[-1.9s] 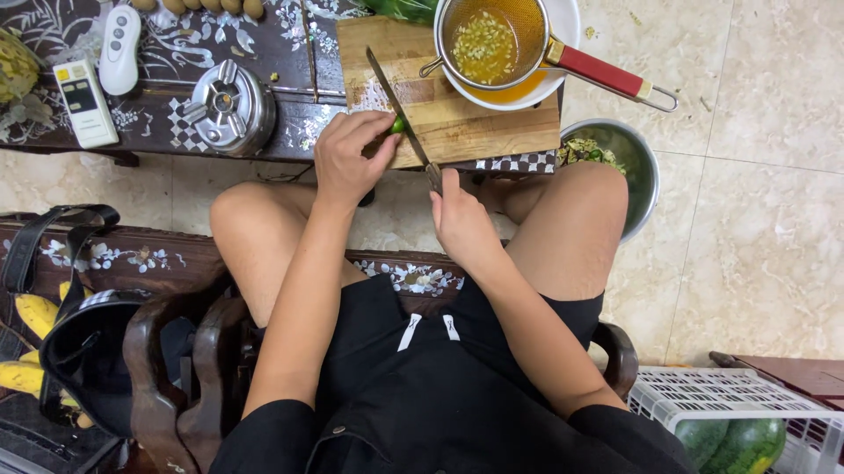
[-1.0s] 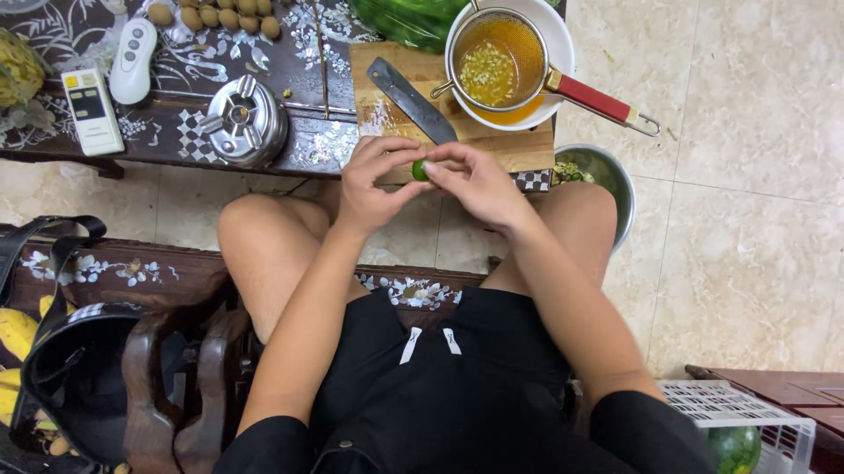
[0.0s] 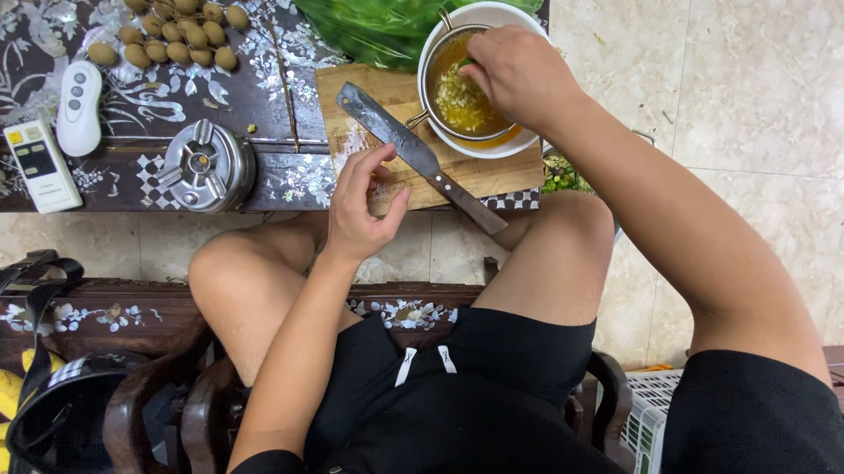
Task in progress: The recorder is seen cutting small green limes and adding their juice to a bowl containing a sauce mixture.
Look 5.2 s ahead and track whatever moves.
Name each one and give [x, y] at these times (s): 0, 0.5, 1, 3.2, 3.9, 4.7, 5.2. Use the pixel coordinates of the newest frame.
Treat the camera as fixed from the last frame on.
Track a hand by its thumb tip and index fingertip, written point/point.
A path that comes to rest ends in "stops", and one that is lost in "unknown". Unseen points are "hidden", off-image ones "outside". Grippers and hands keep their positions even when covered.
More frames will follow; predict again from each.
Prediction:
knife with wooden handle: [421, 158] [421, 158] [421, 158] [421, 158] [404, 152] [391, 171] [402, 196]
left hand: [405, 190]/[391, 147] [402, 191]/[392, 151] [399, 190]/[391, 151] [370, 176]/[363, 140] [376, 191]/[366, 172] stops
right hand: [465, 71]/[482, 62] [485, 76]/[483, 52] [458, 89]/[474, 81] unknown

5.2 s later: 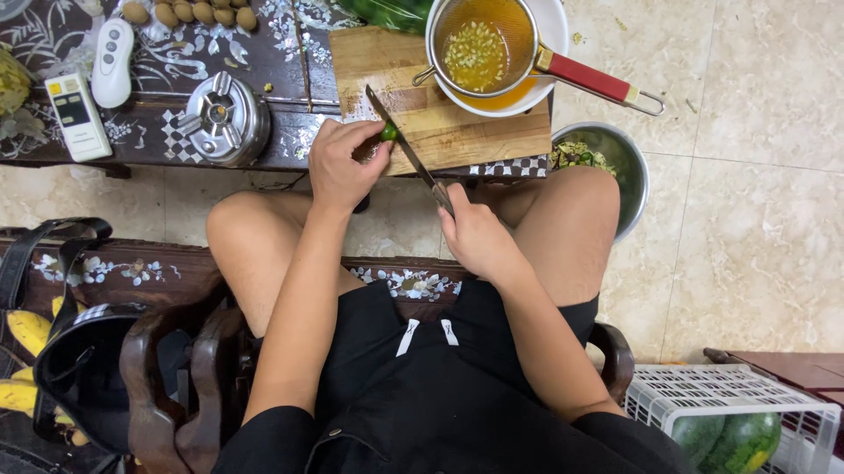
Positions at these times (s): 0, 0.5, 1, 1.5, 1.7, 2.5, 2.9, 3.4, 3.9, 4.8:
knife with wooden handle: [413, 157] [426, 124] stops
small green lime: [389, 132] [382, 143] [419, 145] [474, 29] [469, 29] [485, 31] [471, 39] [451, 46] [544, 56] hidden
left hand: [386, 142]/[381, 125] [386, 151]/[383, 129] [420, 163]/[408, 127] [415, 146]/[408, 102] [410, 142]/[409, 102] [407, 144]/[407, 105] [406, 140]/[407, 105] [402, 139]/[407, 105] [406, 143]/[407, 109] [404, 147]/[405, 120]
right hand: [441, 212]/[449, 198] [453, 179]/[462, 149] [428, 153]/[424, 131] [477, 41]/[491, 21] [469, 36]/[493, 27] [495, 36]/[487, 8] [487, 43]/[489, 33] [454, 48]/[472, 42] [553, 65]/[559, 55] outside

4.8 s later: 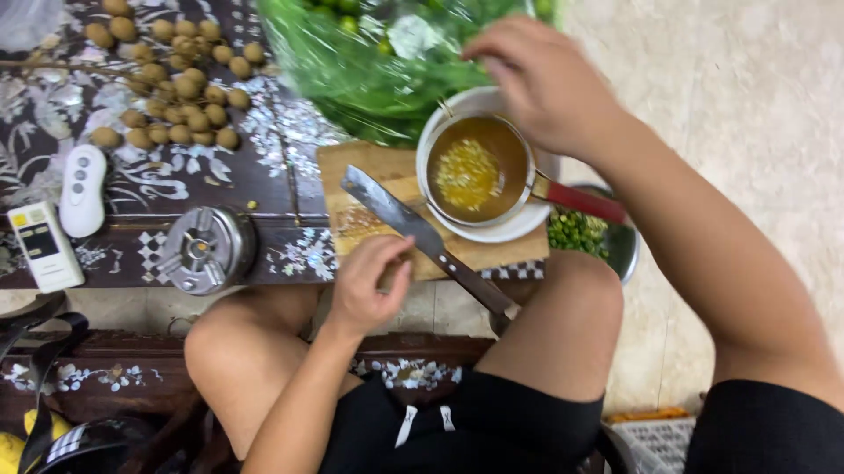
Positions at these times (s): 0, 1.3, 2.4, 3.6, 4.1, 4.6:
knife with wooden handle: [425, 238] [425, 238] [403, 240] [433, 232] stops
small green lime: hidden [390, 289] [389, 253] [411, 275] [488, 173] [473, 156]
left hand: [406, 262]/[408, 240] [387, 306]/[385, 283] [387, 261]/[381, 245] [415, 291]/[405, 268] [410, 273]/[394, 235] [405, 266]/[395, 233]
right hand: [495, 67]/[480, 52] [404, 287]/[397, 264] [430, 301]/[438, 281] [419, 282]/[413, 260] [499, 190]/[488, 158] [470, 164]/[490, 156]

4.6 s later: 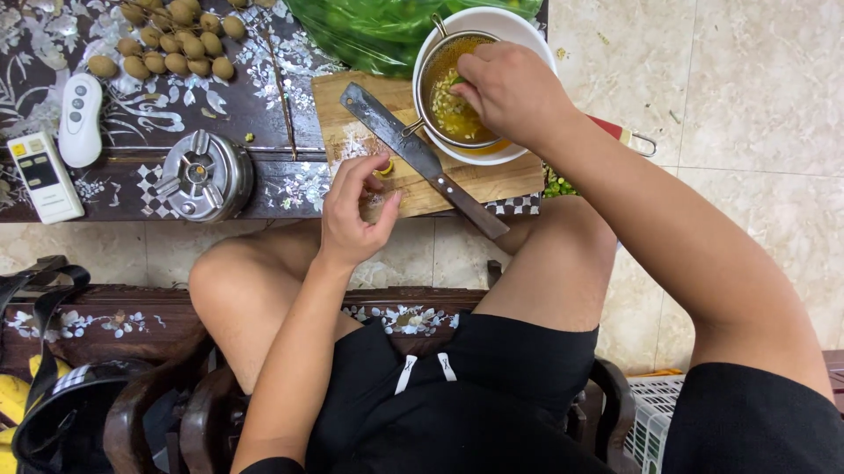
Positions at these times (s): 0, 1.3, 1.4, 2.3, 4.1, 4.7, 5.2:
knife with wooden handle: [422, 159] [422, 159] [422, 159] [422, 159] [422, 159] [411, 183] [431, 196]
small green lime: hidden hidden hidden hidden hidden [374, 235] [383, 214]
left hand: [396, 195]/[384, 158] [391, 190]/[385, 156] [400, 188]/[387, 154] [623, 219]/[638, 210] [344, 177]/[332, 147] [380, 246]/[373, 223] [382, 226]/[379, 203]
right hand: [455, 91]/[475, 82] [457, 92]/[479, 83] [457, 93]/[479, 84] [625, 212]/[642, 187] unknown

